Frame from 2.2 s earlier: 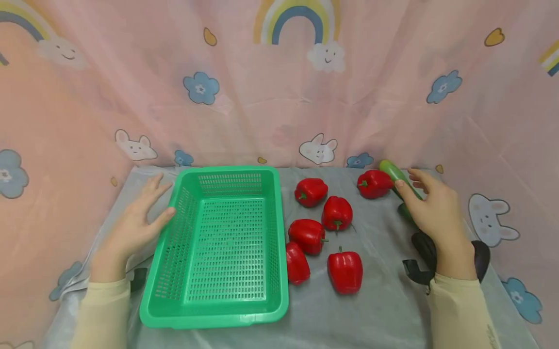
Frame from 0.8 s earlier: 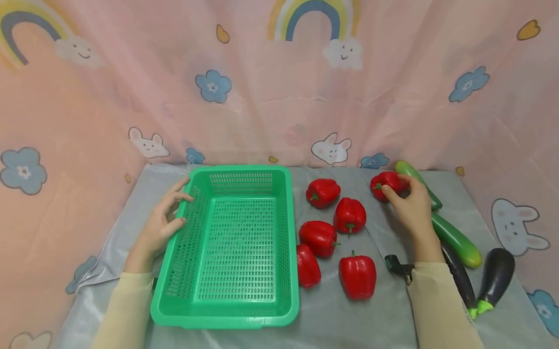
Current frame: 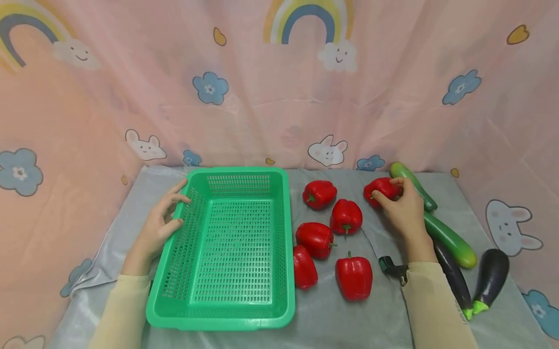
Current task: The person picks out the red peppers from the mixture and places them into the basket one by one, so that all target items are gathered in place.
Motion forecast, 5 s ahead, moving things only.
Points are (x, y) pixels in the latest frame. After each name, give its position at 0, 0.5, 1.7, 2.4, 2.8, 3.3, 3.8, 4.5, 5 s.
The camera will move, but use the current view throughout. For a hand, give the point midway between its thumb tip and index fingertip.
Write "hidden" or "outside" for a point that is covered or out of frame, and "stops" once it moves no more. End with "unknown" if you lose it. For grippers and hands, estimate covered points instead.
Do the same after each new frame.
red bell pepper: (381, 192) (380, 191) (376, 183) (358, 161) (338, 158) (309, 159) (281, 161) (243, 167) (224, 173)
right hand: (391, 186) (391, 188) (388, 180) (370, 160) (350, 158) (322, 159) (292, 161) (255, 169) (235, 173)

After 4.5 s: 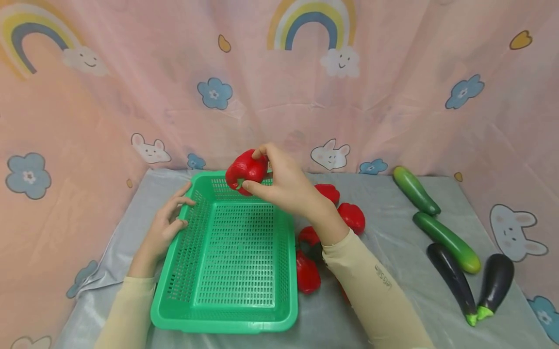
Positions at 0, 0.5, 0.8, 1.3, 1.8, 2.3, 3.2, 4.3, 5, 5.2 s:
red bell pepper: (246, 171) (228, 176) (222, 180) (223, 189) (220, 202) (220, 207) stops
right hand: (258, 173) (238, 176) (232, 180) (232, 188) (228, 204) (227, 210) (229, 210) (226, 196) (229, 178) (236, 176)

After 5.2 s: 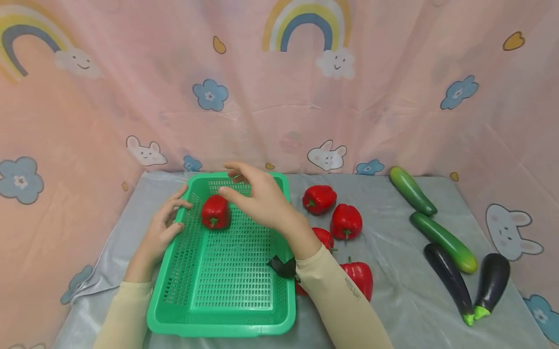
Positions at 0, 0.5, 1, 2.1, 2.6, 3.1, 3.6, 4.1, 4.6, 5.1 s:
red bell pepper: (320, 200) (320, 200) (320, 200) (320, 200) (320, 200) (320, 200) (314, 198) (315, 199) (314, 196) (310, 188)
right hand: (232, 178) (253, 177) (280, 171) (325, 162) (327, 169) (324, 180) (323, 189) (325, 192) (325, 189) (322, 181)

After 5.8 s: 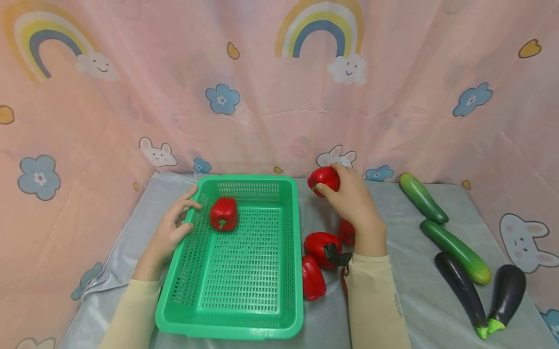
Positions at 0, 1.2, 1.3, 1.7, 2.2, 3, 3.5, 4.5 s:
red bell pepper: (323, 181) (303, 168) (297, 169) (274, 175) (251, 186) (241, 188) (245, 198) (248, 211)
right hand: (332, 175) (309, 167) (304, 168) (282, 175) (260, 185) (248, 184) (251, 195) (252, 208)

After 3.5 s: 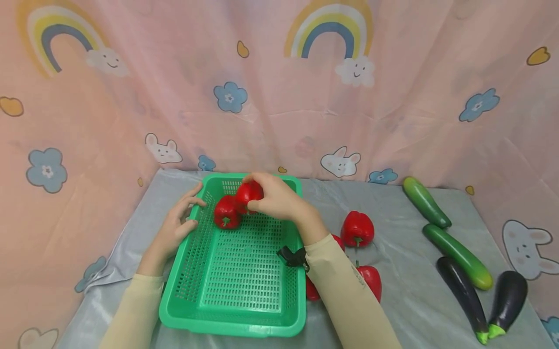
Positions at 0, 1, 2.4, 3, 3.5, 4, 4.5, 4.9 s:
red bell pepper: (250, 197) (252, 210) (255, 212) stops
right hand: (256, 194) (256, 207) (256, 207) (257, 199) (261, 192) (269, 193) (286, 199) (304, 204)

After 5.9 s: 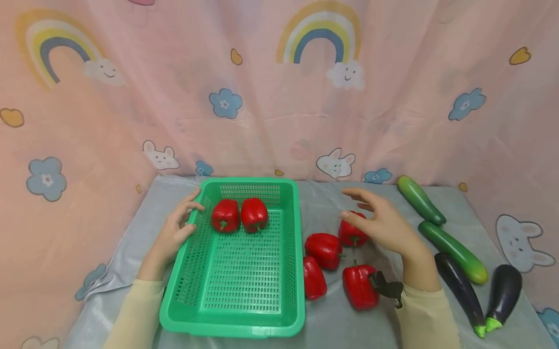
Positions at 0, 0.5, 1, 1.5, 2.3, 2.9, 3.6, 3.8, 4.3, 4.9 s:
red bell pepper: (353, 230) (353, 230) (353, 227) (354, 227) (358, 222) (360, 216) (351, 215) (350, 217) (336, 219) (321, 207)
right hand: (350, 203) (358, 214) (358, 220) (358, 220) (362, 211) (363, 204) (356, 204) (352, 205) (341, 206) (324, 199)

